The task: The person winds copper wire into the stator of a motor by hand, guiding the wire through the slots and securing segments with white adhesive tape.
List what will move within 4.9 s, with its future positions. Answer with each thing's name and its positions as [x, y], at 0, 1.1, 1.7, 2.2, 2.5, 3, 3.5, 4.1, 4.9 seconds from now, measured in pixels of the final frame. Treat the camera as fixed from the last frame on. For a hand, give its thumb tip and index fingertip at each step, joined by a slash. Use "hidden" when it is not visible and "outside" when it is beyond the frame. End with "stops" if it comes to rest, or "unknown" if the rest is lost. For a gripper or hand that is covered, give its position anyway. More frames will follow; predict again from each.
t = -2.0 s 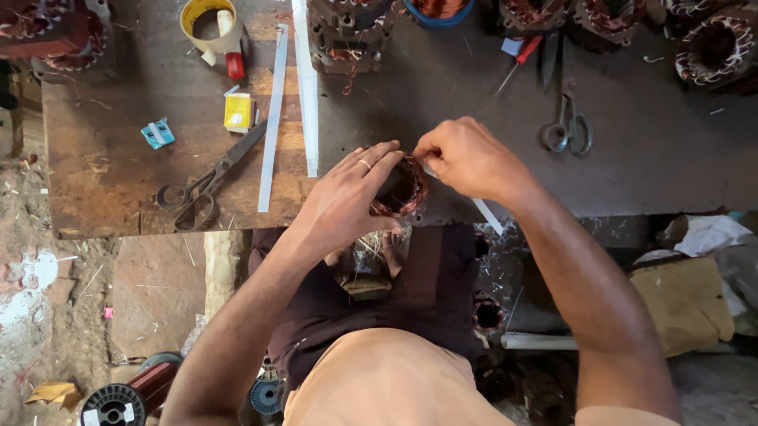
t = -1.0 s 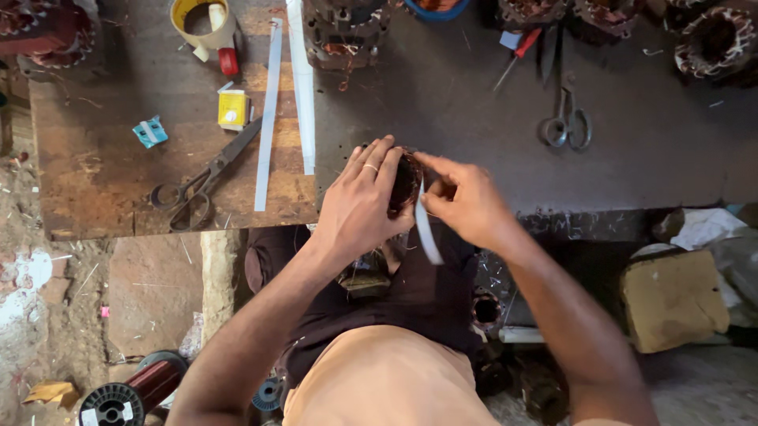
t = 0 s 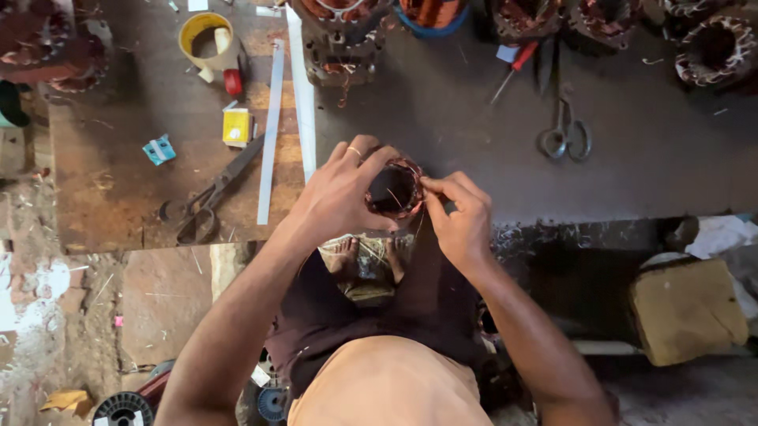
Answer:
copper-wound motor stator: [392, 189] [408, 190] [400, 202] [403, 202] [402, 201] [385, 199] [394, 196] stops
short white insulation strip: hidden hidden [454, 201] [437, 251] [412, 257] [434, 227] [449, 237] [445, 228] [440, 215]
left hand: [388, 229]/[391, 152] [431, 198]/[432, 187] [407, 163]/[407, 159] [411, 236]/[410, 163] [408, 230]/[408, 164] [393, 247]/[382, 162] [409, 233]/[384, 162] [407, 239]/[372, 165] [399, 174]/[391, 165]
right hand: [424, 186]/[423, 175] [440, 182]/[425, 167] [438, 181]/[424, 173] [435, 216]/[427, 175] [423, 222]/[425, 175] [422, 193]/[417, 182] [427, 184]/[418, 171] [431, 189]/[419, 173] [437, 192]/[420, 169]

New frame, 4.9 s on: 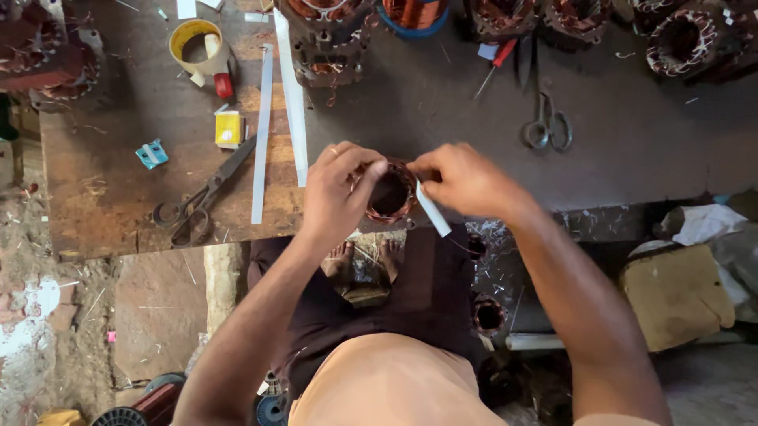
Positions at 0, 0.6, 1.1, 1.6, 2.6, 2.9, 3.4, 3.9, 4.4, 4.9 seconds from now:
copper-wound motor stator: [387, 193] [393, 193] [384, 190] [383, 188] [383, 191] [383, 191] [382, 190] [401, 197] [383, 184] [363, 171]
short white insulation strip: [431, 209] [409, 228] hidden hidden [413, 192] [411, 202] hidden hidden hidden hidden
left hand: [389, 169]/[381, 160] [396, 225]/[404, 158] [389, 232]/[378, 154] [393, 221]/[380, 154] [393, 226]/[377, 154] [393, 228]/[376, 155] [396, 228]/[378, 151] [400, 129]/[406, 167] [335, 251]/[322, 237] [415, 188]/[423, 181]
right hand: [428, 187]/[411, 164] [416, 213]/[415, 166] [416, 175]/[410, 163] [419, 187]/[410, 167] [427, 194]/[420, 182] [421, 204]/[415, 192] [415, 209]/[407, 200] [395, 226]/[419, 171] [322, 198]/[358, 124] [458, 214]/[434, 193]

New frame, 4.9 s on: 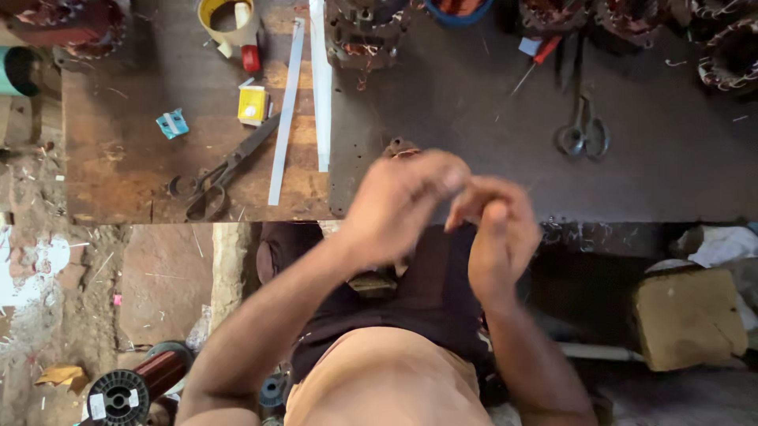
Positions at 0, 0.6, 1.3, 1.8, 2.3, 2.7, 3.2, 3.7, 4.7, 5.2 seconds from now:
copper-wound motor stator: [400, 160] [413, 177] [413, 171] [413, 171] [413, 171] [413, 171] [413, 171] [413, 171] [406, 178] [402, 183]
left hand: [453, 185]/[462, 178] [388, 234]/[374, 200] [417, 223]/[436, 232] [412, 233]/[413, 245] [410, 240]/[417, 250] [405, 238]/[411, 226] [423, 232]/[428, 226] [419, 239]/[432, 224] [379, 251]/[373, 221] [406, 239]/[417, 242]
right hand: [492, 216]/[467, 190] [438, 227]/[447, 202] [432, 280]/[431, 269] [436, 235]/[426, 231] [435, 255]/[434, 245] [427, 263]/[430, 254] [437, 226]/[438, 225] [422, 236]/[418, 232] [431, 236]/[434, 213] [421, 205]/[424, 192]

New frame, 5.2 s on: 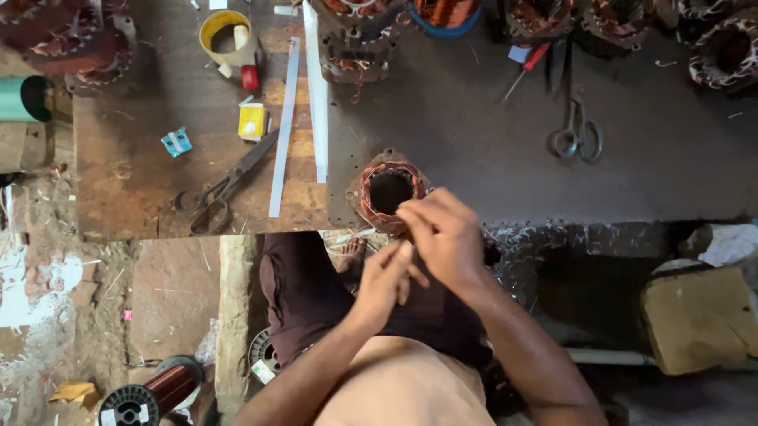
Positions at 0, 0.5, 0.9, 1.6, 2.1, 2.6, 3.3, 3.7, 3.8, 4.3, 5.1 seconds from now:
copper-wound motor stator: [390, 193] [378, 182] [378, 182] [378, 182] [378, 182] [378, 182] [378, 182] [378, 182] [380, 182] [373, 189] [368, 184]
left hand: [399, 247]/[411, 250] [388, 234]/[406, 247] [397, 253]/[407, 255] [380, 232]/[397, 244] [381, 248]/[382, 237] [393, 238]/[399, 232] [369, 257]/[393, 234] [380, 250]/[399, 239] [385, 250]/[388, 239] [347, 252]/[333, 229] [378, 235]/[398, 238]
right hand: [409, 213]/[412, 200] [422, 285]/[418, 275] [421, 234]/[411, 234] [401, 282]/[401, 276] [411, 268]/[412, 259] [415, 230]/[417, 228] [402, 254]/[400, 247] [429, 225]/[424, 217] [427, 213]/[425, 201] [410, 243]/[409, 231] [405, 291]/[400, 282]

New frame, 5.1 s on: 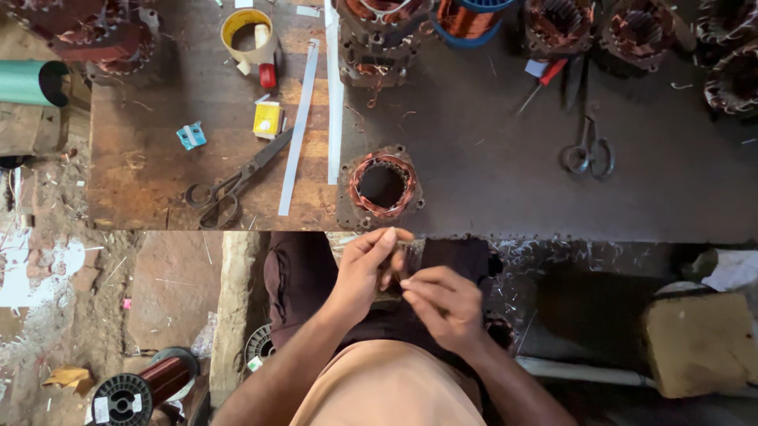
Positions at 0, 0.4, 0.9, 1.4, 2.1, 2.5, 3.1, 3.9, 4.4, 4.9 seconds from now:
left hand: [390, 234]/[409, 239] [400, 272]/[404, 270] [382, 253]/[376, 237] [382, 259]/[386, 257] [391, 232]/[412, 237] [414, 262]/[419, 268] [365, 209]/[402, 222] [402, 263]/[403, 260] [410, 238]/[414, 231] [403, 242]/[412, 228]
right hand: [415, 292]/[410, 282] [397, 241]/[396, 227] [397, 239]/[393, 228] [432, 239]/[420, 246] [415, 286]/[410, 290] [408, 242]/[401, 236] [410, 266]/[404, 266] [419, 258]/[419, 251] [447, 224]/[448, 220] [429, 225]/[427, 220]

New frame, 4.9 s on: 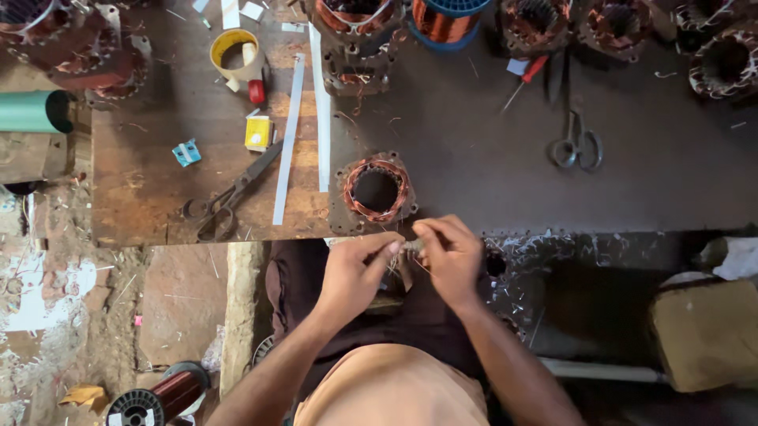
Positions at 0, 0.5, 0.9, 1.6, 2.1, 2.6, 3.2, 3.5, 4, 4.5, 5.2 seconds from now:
left hand: [391, 248]/[399, 234] [386, 261]/[404, 239] [383, 254]/[388, 244] [394, 275]/[400, 265] [391, 263]/[401, 253] [377, 238]/[395, 231] [390, 270]/[396, 261] [359, 232]/[386, 236] [386, 276]/[386, 267] [383, 255]/[388, 248] [381, 253]/[389, 241]
right hand: [417, 231]/[415, 227] [415, 261]/[413, 253] [425, 221]/[421, 204] [389, 241]/[401, 207] [391, 225]/[393, 210] [401, 291]/[397, 280] [396, 255]/[387, 254] [382, 286]/[384, 281] [391, 266]/[391, 257] [432, 244]/[433, 241] [389, 255]/[386, 253]

